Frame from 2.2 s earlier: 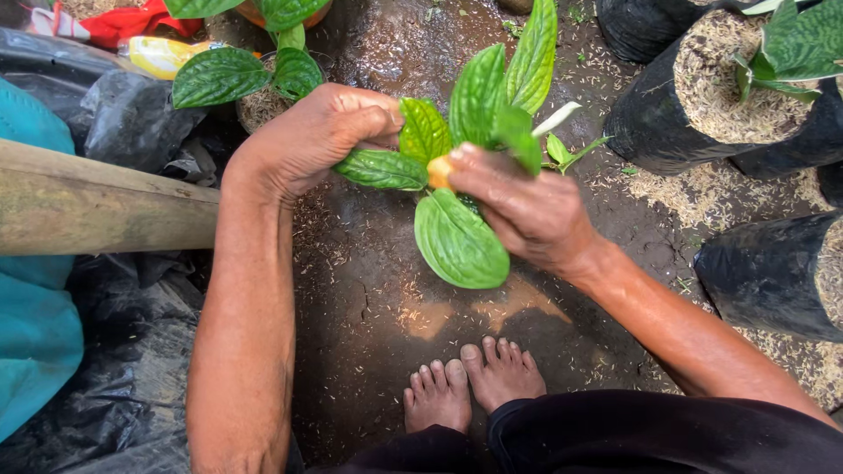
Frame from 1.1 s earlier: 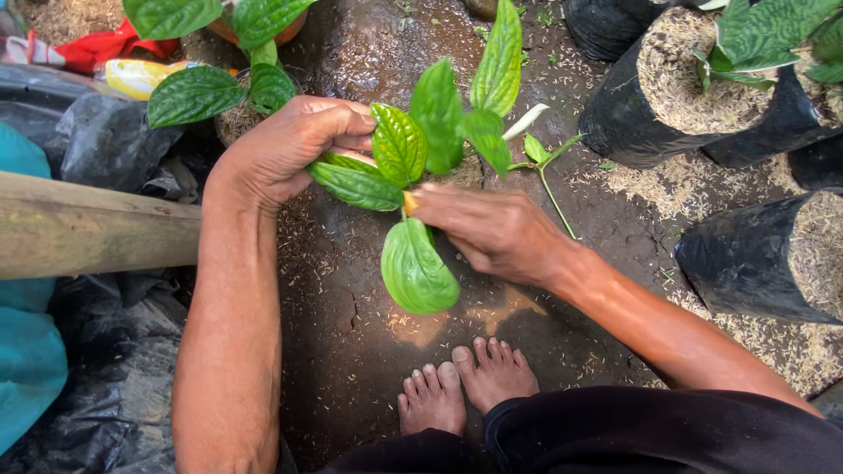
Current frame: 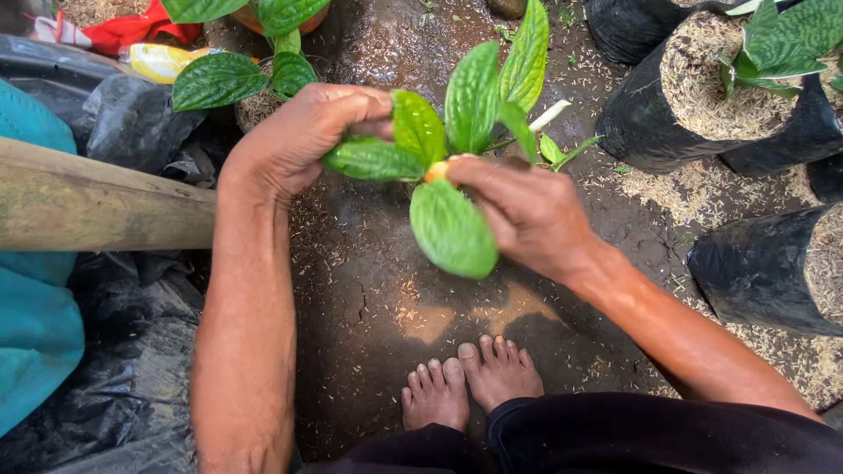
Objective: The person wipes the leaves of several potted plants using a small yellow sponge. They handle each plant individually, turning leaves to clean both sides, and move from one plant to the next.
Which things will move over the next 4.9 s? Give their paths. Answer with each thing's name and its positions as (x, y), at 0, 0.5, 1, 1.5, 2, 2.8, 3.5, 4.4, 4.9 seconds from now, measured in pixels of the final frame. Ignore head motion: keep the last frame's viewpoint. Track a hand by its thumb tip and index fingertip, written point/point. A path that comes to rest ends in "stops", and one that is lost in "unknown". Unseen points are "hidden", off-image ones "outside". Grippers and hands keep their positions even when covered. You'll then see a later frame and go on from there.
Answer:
small yellow sponge: (437, 171) (555, 86) (578, 202) (563, 174) (552, 154) (448, 176) (485, 167) (526, 188) (454, 148)
potted plant with glossy light-green leaves: (454, 161) (427, 159) (423, 153) (459, 154) (451, 123) (445, 127) (461, 126) (471, 124) (462, 120)
left hand: (380, 97)/(401, 111) (338, 92)/(333, 119) (357, 127)/(320, 103) (379, 187)/(376, 174) (448, 212)/(441, 206) (454, 212)/(467, 172) (479, 209)/(477, 168) (451, 218)/(457, 179) (458, 228)/(451, 179)
right hand: (469, 192)/(448, 172) (574, 107)/(578, 44) (593, 191)/(568, 179) (500, 191)/(497, 198) (544, 120)/(537, 154) (502, 214)/(453, 168) (519, 199)/(505, 158) (541, 210)/(537, 173) (505, 199)/(476, 153)

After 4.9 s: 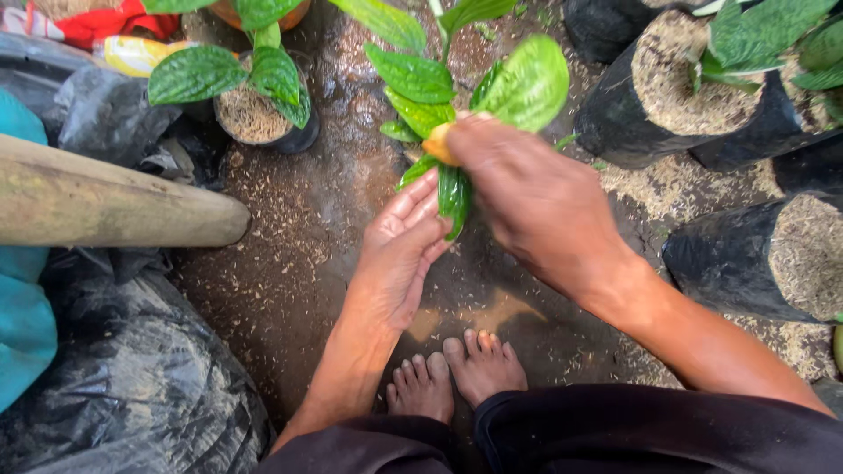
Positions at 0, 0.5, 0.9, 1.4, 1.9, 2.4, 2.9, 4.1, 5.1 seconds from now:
small yellow sponge: (441, 142) (432, 265) (439, 193) (429, 206) (421, 231) (533, 192) (451, 133) (534, 216) (598, 184)
left hand: (445, 223)/(437, 175) (396, 191)/(430, 166) (360, 163)/(439, 150) (338, 165)/(433, 154) (329, 160)/(430, 145) (349, 198)/(377, 186) (417, 155)/(426, 140) (445, 173)/(425, 166) (447, 142)/(462, 148)
right hand: (491, 193)/(463, 147) (499, 274)/(445, 236) (481, 245)/(444, 201) (471, 256)/(437, 220) (471, 260)/(445, 229) (552, 196)/(547, 171) (483, 173)/(470, 125) (552, 219)/(548, 198) (625, 189)/(629, 161)

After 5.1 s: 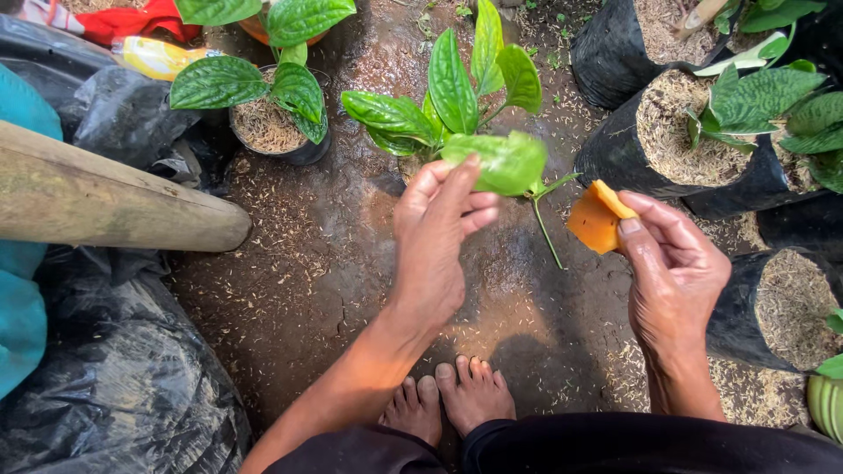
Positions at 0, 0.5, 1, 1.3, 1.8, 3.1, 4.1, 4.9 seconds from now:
small yellow sponge: (599, 217) (468, 186) (437, 237) (473, 304) (452, 227) (417, 190) (441, 219) (525, 239)
potted plant with glossy light-green leaves: (454, 134) (437, 147) (436, 150) (438, 151) (438, 151) (434, 149) (433, 148) (443, 141)
left hand: (463, 166)/(474, 173) (427, 227)/(417, 205) (351, 193)/(435, 182) (438, 213)/(437, 184) (418, 206)/(437, 194) (443, 205)/(438, 175) (432, 197)/(441, 172) (416, 183)/(399, 165)
right hand: (625, 224)/(630, 198) (511, 210)/(491, 177) (501, 290)/(445, 246) (538, 314)/(491, 288) (500, 278)/(462, 247) (481, 227)/(440, 193) (506, 257)/(467, 233) (544, 239)/(536, 225)

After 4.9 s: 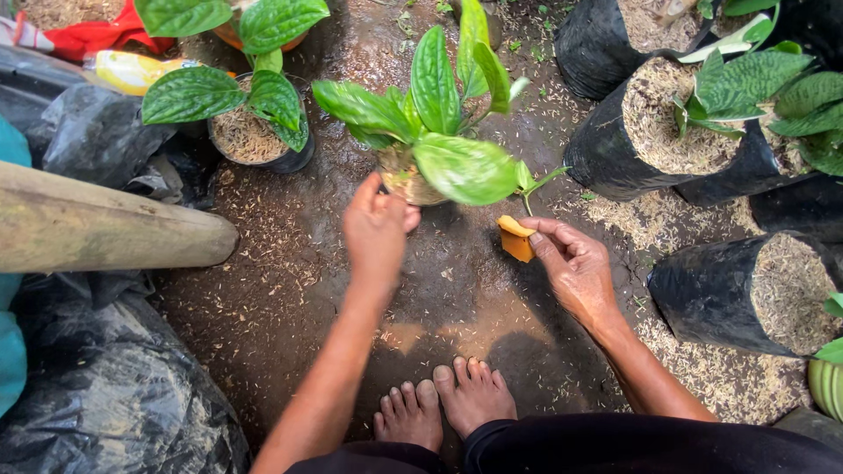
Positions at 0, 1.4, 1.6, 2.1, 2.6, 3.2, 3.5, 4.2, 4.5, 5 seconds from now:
small yellow sponge: (515, 238) (511, 261) (500, 271) (461, 207) (404, 291) (412, 234) (441, 309) (617, 183) (596, 190) (596, 61)
potted plant with glossy light-green leaves: (428, 142) (436, 149) (435, 160) (422, 160) (419, 160) (413, 158) (420, 158) (420, 158) (423, 153) (399, 168)
left hand: (402, 187)/(384, 169) (422, 165)/(376, 129) (392, 252)/(376, 205) (420, 281)/(435, 211) (323, 201)/(443, 197) (345, 203)/(440, 193) (325, 205)/(425, 190) (391, 221)/(373, 213) (409, 206)/(393, 194) (345, 197)/(351, 189)
right hand: (533, 237)/(525, 223) (532, 265)/(523, 241) (517, 279)/(514, 256) (476, 240)/(481, 198) (457, 334)/(418, 288) (448, 286)/(417, 239) (485, 311)/(462, 286) (630, 197)/(640, 173) (616, 205)/(622, 180) (623, 75)/(621, 33)

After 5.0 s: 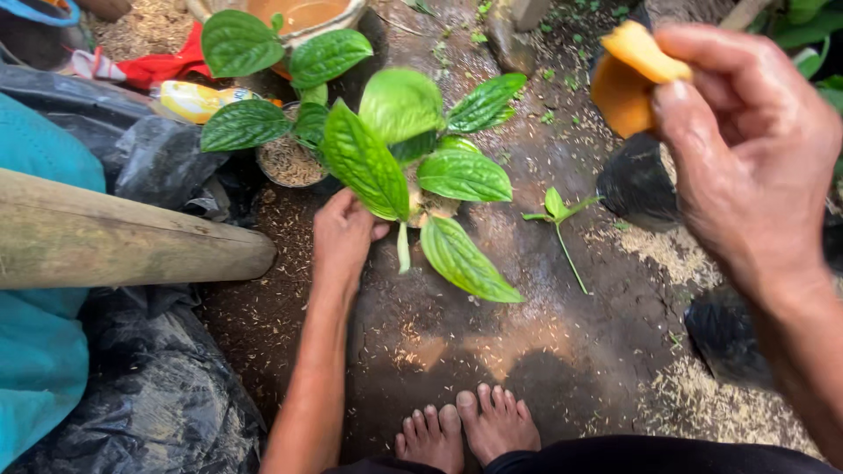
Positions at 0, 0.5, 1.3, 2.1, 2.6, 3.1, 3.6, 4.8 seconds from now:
small yellow sponge: (632, 76) (410, 210) (447, 226) (405, 219) (546, 225) hidden hidden hidden
potted plant with glossy light-green leaves: (424, 178) (400, 153) (414, 165) (406, 155) (429, 157) (429, 157) (429, 157) (415, 151)
left hand: (371, 205)/(377, 196) (364, 235)/(447, 195) (353, 240)/(446, 199) (350, 246)/(435, 205) (376, 240)/(439, 224) (311, 228)/(304, 213) (298, 232)/(307, 228) (347, 257)/(444, 216)
right hand: (661, 91)/(661, 47) (467, 233)/(412, 198) (501, 235)/(455, 213) (452, 257)/(411, 228) (599, 227)/(547, 196) outside (347, 16)/(346, 12) (476, 288)/(417, 249)

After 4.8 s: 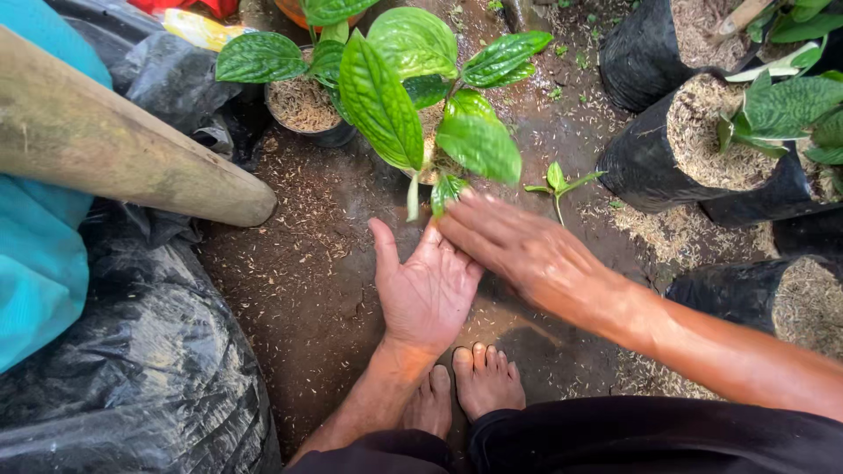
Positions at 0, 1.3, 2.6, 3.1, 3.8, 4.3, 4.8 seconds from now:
small yellow sponge: hidden (573, 145) (424, 172) (462, 138) (416, 140) (451, 156) (451, 159)
potted plant with glossy light-green leaves: (435, 125) (401, 110) (407, 106) (410, 113) (399, 108) stops
left hand: (366, 218)/(463, 189) (372, 159)/(373, 142) (355, 160)/(431, 124) (429, 162)/(437, 128) (411, 160)/(430, 131) stops
right hand: (491, 259)/(441, 214) (583, 153)/(574, 122) (482, 205)/(430, 170) (502, 162)/(470, 127) (461, 175)/(429, 130) (484, 183)/(460, 146) (492, 183)/(466, 147)

